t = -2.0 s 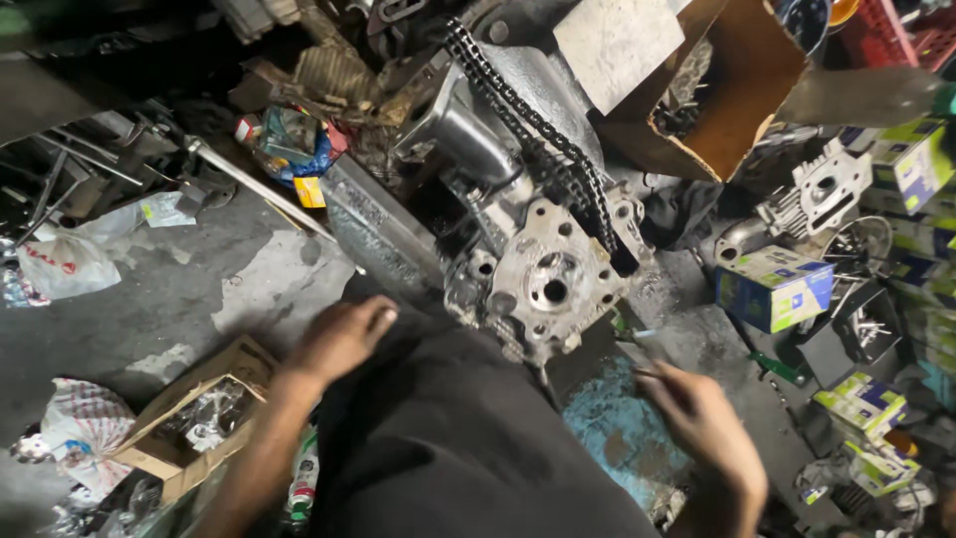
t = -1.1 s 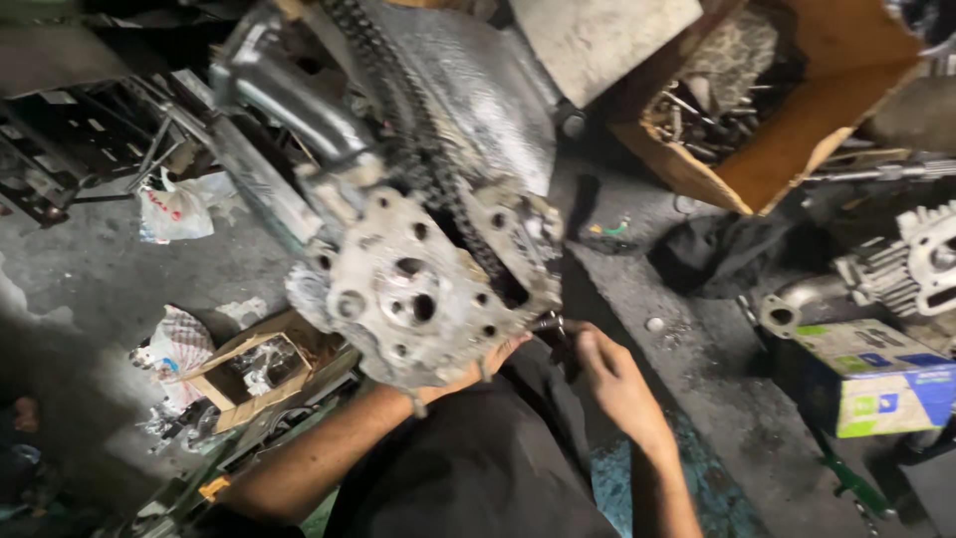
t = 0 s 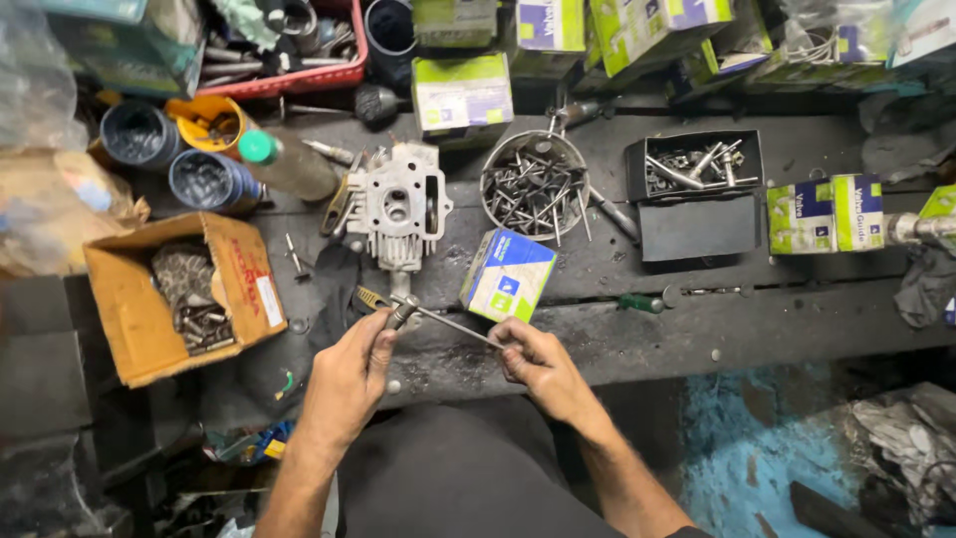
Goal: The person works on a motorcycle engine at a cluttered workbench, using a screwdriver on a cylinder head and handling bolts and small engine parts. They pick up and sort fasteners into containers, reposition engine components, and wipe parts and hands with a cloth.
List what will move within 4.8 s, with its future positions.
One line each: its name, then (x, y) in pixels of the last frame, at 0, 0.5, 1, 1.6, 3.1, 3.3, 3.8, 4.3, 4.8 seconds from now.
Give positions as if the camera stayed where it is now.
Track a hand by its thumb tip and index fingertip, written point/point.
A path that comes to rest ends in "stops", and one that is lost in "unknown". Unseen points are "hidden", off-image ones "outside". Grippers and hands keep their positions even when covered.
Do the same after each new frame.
black cloth: (338, 291) (338, 291) (338, 291) (338, 291) outside outside outside outside (129, 532)
thin steel rod: (456, 326) (440, 327) (501, 331) (691, 168) hidden hidden hidden hidden hidden
cylindrical metal socket tool: (399, 315) (438, 388) (422, 350) (325, 367) hidden hidden hidden hidden hidden
left hand: (391, 335)/(388, 315) (434, 403)/(434, 377) (413, 365)/(418, 332) (345, 366)/(335, 342) (285, 531)/(284, 509) outside outside outside outside
right hand: (500, 354)/(489, 350) (458, 377)/(444, 354) (496, 335)/(467, 316) (723, 149)/(711, 147) outside outside outside outside outside/(155, 535)

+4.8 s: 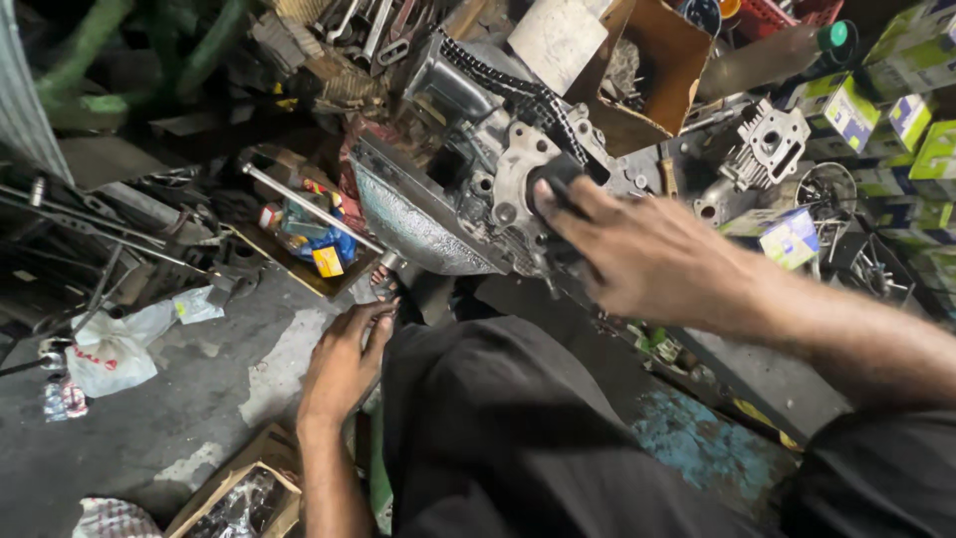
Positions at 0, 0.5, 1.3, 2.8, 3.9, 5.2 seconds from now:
black cloth: (559, 191) (597, 231) (507, 194) (783, 94) stops
left hand: (387, 322)/(387, 303) (437, 321)/(430, 302) (468, 338)/(464, 326) (500, 187)/(480, 175) (236, 409)/(214, 416) (294, 461)/(307, 462)
right hand: (637, 257)/(593, 206) (631, 242)/(618, 197) (566, 257)/(531, 251) (668, 264)/(685, 251) (654, 176)/(660, 162) (166, 529)/(168, 527)

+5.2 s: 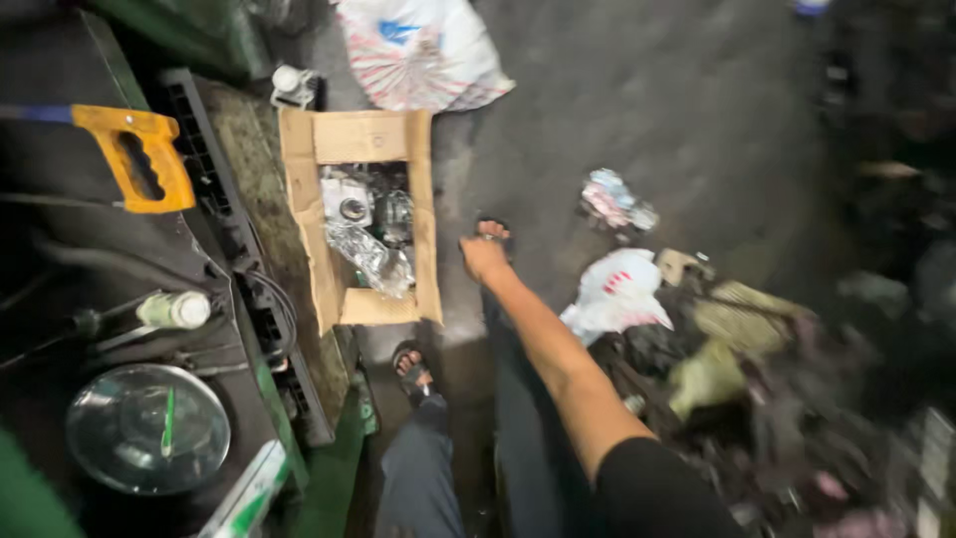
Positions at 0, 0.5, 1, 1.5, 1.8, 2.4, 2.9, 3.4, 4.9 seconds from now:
right hand: (453, 250)/(449, 242) (436, 220)/(435, 208) (508, 450)/(510, 438) outside outside outside outside outside outside

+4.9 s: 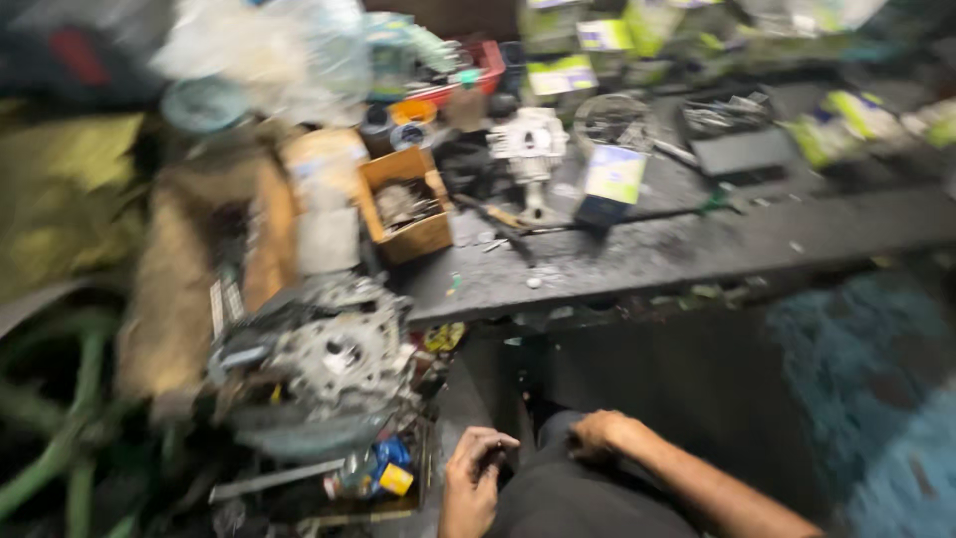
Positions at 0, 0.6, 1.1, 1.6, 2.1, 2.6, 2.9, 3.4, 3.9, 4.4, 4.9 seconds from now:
steel engine valve: hidden (520, 310) (541, 288) (331, 383) (363, 460) (388, 457) (385, 453) (343, 409) (433, 211) (575, 182) (599, 185)
left hand: (497, 459)/(510, 447) (535, 314)/(533, 303) (548, 283)/(537, 277) (340, 373)/(327, 385) (344, 490)/(340, 478) (387, 500)/(371, 487) (387, 478)/(370, 471) (334, 419)/(330, 419) (441, 253)/(439, 256) (579, 201)/(589, 190) (597, 198)/(608, 202)
right hand: (564, 454)/(565, 439) (567, 373)/(561, 359) (557, 210)/(544, 212) (434, 155)/(423, 142) (409, 134)/(397, 128) (404, 138)/(393, 135) (400, 139)/(388, 128) (388, 114)/(379, 121) (508, 133)/(433, 159) (611, 178)/(532, 197) (631, 208)/(550, 192)

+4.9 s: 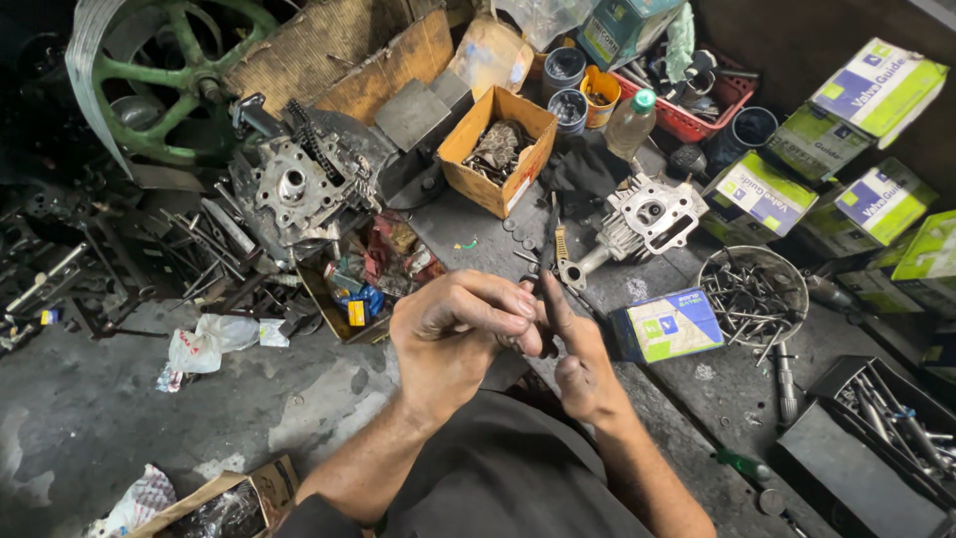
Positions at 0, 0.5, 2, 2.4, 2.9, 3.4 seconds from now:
steel engine valve: (530, 306) (465, 291) (318, 181) (317, 207) (308, 191) (305, 189)
left hand: (518, 314)/(508, 326) (455, 305)/(423, 303) (235, 237)/(230, 232) (256, 208)/(230, 205) (219, 218)/(193, 218) (218, 248)/(194, 240)
right hand: (569, 365)/(552, 270) (495, 331)/(495, 259) (327, 193)/(342, 159) (340, 229)/(325, 198) (323, 234)/(288, 193) (399, 258)/(407, 231)

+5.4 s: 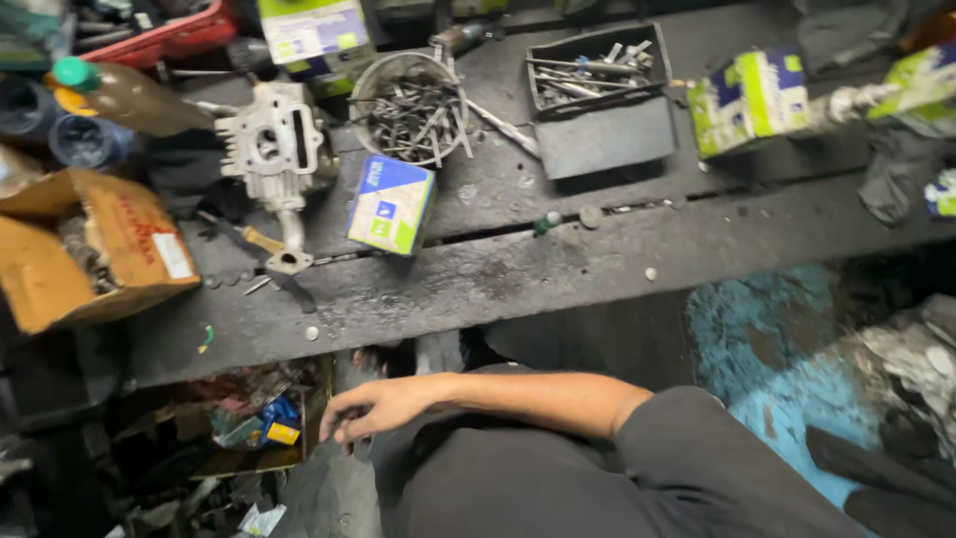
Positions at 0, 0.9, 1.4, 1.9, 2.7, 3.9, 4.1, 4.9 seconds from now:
short dark-handled chuck tool: (466, 36) (467, 36) (437, 33) (385, 246) (146, 435) (196, 434) (199, 437) (209, 426)
right hand: (336, 443)/(318, 444) (446, 27)/(465, 14) (441, 22)/(429, 18) (353, 253)/(335, 244) (148, 432)/(141, 430) (173, 458)/(174, 449) (173, 463)/(172, 450) (192, 461)/(178, 450)

